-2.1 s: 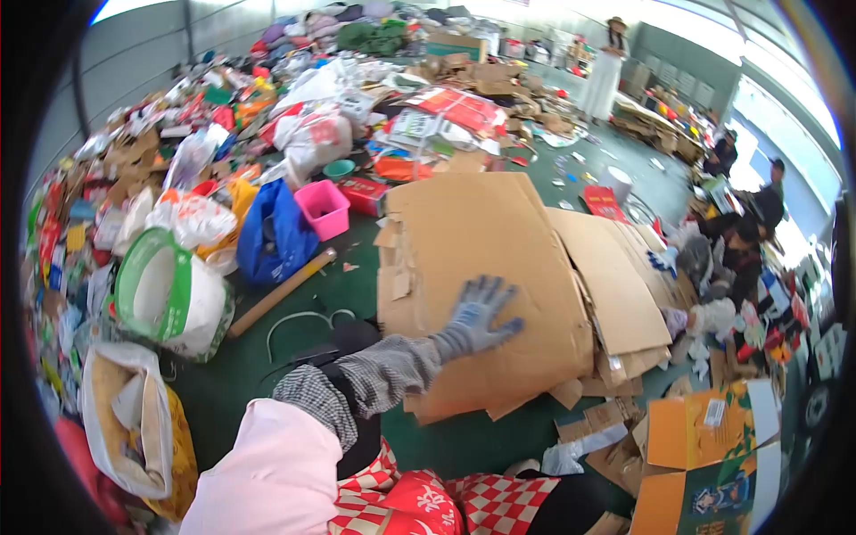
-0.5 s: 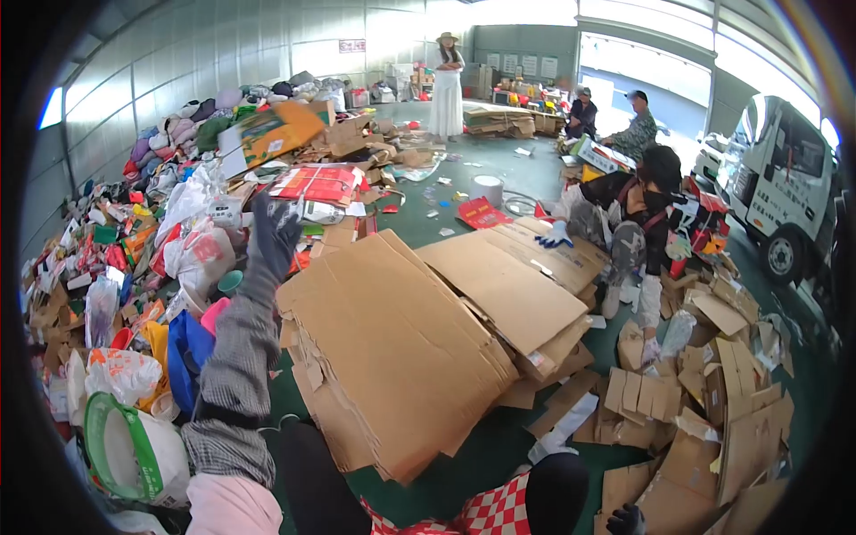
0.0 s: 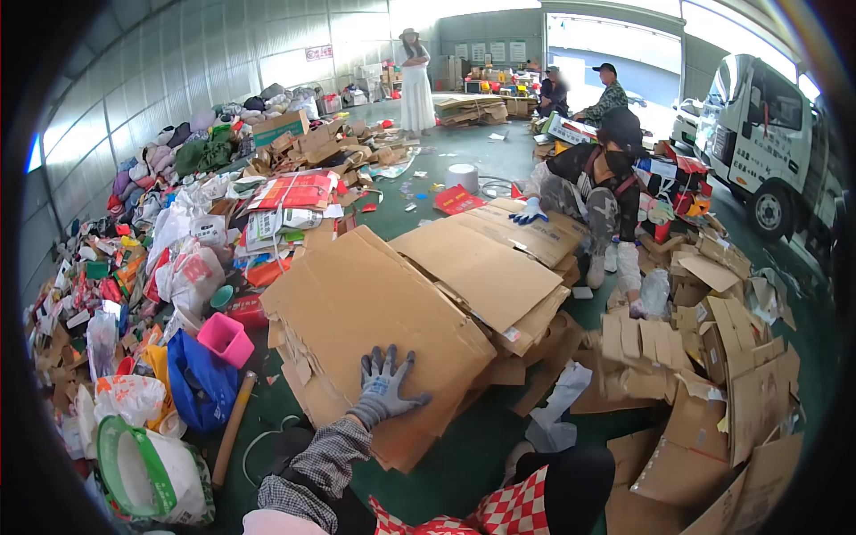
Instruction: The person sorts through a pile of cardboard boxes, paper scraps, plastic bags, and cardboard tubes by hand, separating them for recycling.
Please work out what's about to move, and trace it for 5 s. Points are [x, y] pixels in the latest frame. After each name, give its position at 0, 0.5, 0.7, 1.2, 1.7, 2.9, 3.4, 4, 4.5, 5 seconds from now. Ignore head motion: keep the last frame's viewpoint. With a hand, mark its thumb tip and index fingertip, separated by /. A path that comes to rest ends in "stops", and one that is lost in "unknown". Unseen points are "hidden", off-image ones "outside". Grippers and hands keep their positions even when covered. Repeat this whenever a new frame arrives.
long cardboard sheet marked 830: [716, 515] [716, 515] [716, 515] outside [686, 518] stops

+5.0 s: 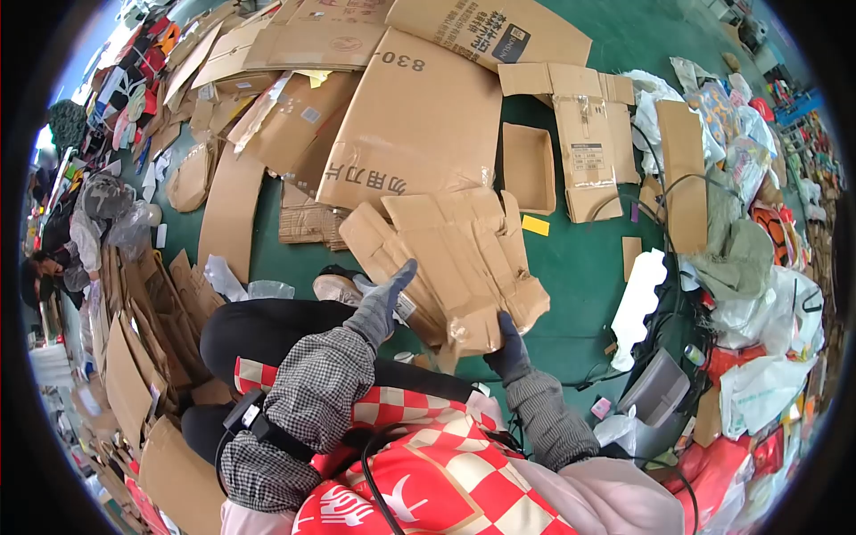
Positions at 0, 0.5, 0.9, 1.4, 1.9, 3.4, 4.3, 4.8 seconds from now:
creased, torn flattened brown box: [452, 267] [439, 190] [142, 241] [101, 414] [130, 381] stops
flattened box with black SUNSUN logo: [488, 29] [488, 29] [488, 29] [488, 29] [488, 29] [488, 29] [457, 13] [362, 89]
left hand: [406, 270]/[381, 273] [369, 269]/[355, 247] [93, 428]/[88, 377] [123, 472]/[119, 465] [124, 445]/[125, 453] [102, 356]/[92, 348] [195, 260]/[199, 257] [295, 216]/[290, 199]
right hand: [507, 316]/[492, 308] [514, 314]/[524, 284] [242, 181]/[247, 148] [65, 293]/[70, 287] [180, 236]/[185, 234] [419, 92]/[439, 80] [389, 48]/[390, 50] [264, 178]/[258, 172]

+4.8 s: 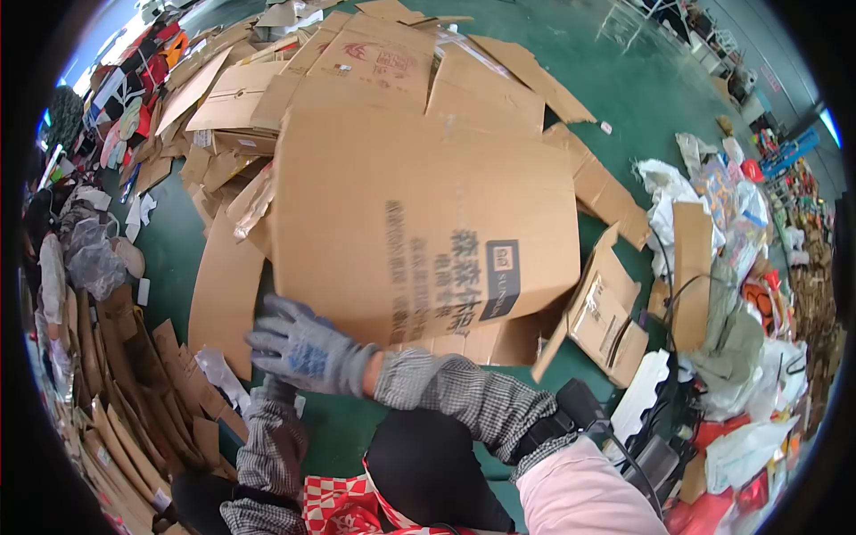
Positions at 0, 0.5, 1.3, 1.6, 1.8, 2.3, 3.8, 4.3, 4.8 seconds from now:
flattened box with black SUNSUN logo: [425, 227] [338, 288] hidden hidden hidden hidden hidden hidden hidden
flattened box with red stamps: [361, 70] [361, 70] [361, 70] [361, 70] [361, 70] [361, 70] [335, 78] [243, 222] [87, 414]
left hand: [319, 347]/[311, 324] [200, 378]/[195, 367] unknown
right hand: [302, 343]/[291, 334] [531, 301]/[549, 286] unknown

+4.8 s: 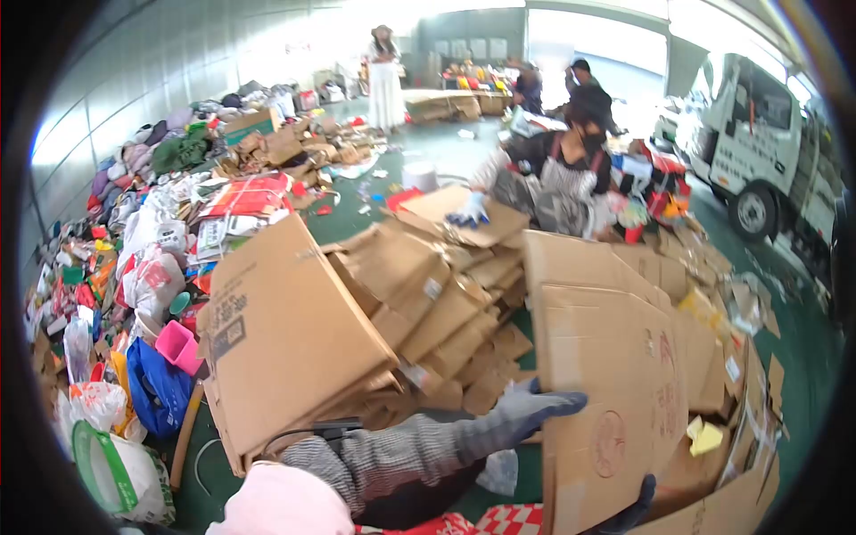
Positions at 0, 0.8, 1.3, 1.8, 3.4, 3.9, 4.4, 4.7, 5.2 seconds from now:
flattened box with red stamps: [609, 381] [418, 256] [426, 252] [395, 251] [395, 251] [395, 251] [395, 251] hidden hidden
flattened box with red tape stripe: [695, 461] [695, 461] [695, 461] [695, 461] [677, 468] [629, 437] [458, 224] [403, 257] [464, 263]
left hand: [576, 402]/[578, 383] [274, 325]/[266, 297] [276, 327]/[269, 297] [272, 321]/[269, 298] [291, 329]/[288, 311] [272, 326]/[267, 304] [271, 330]/[264, 304] [268, 330]/[262, 308] [275, 333]/[274, 314]
right hand: [658, 476]/[638, 455] [463, 283]/[463, 280] [455, 276]/[459, 268] [463, 302]/[470, 303] [663, 509]/[662, 501] outside [476, 281]/[474, 271] [411, 293]/[419, 295] [558, 373]/[541, 365]

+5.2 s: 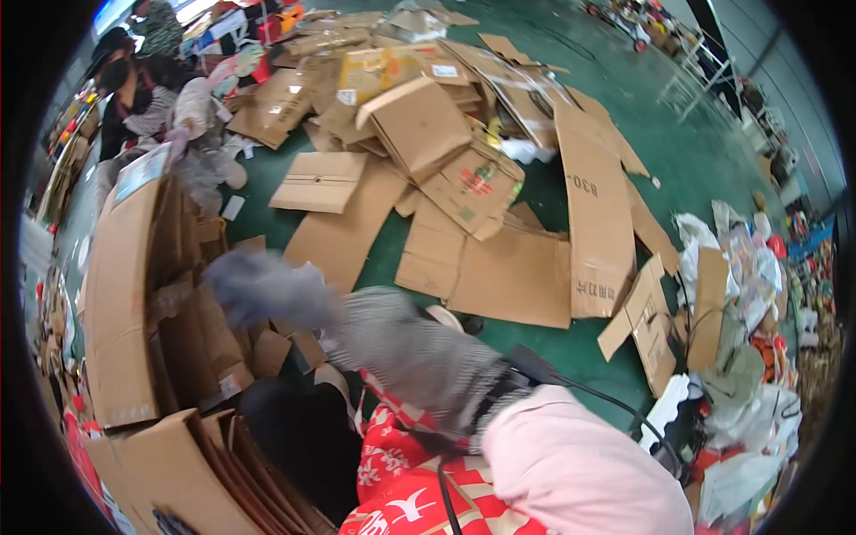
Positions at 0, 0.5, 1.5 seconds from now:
plain wide flattened cardboard: [488, 267] [491, 263] [74, 296]
right hand: [221, 271]/[216, 279] [539, 297]/[527, 298] [147, 298]/[148, 287]

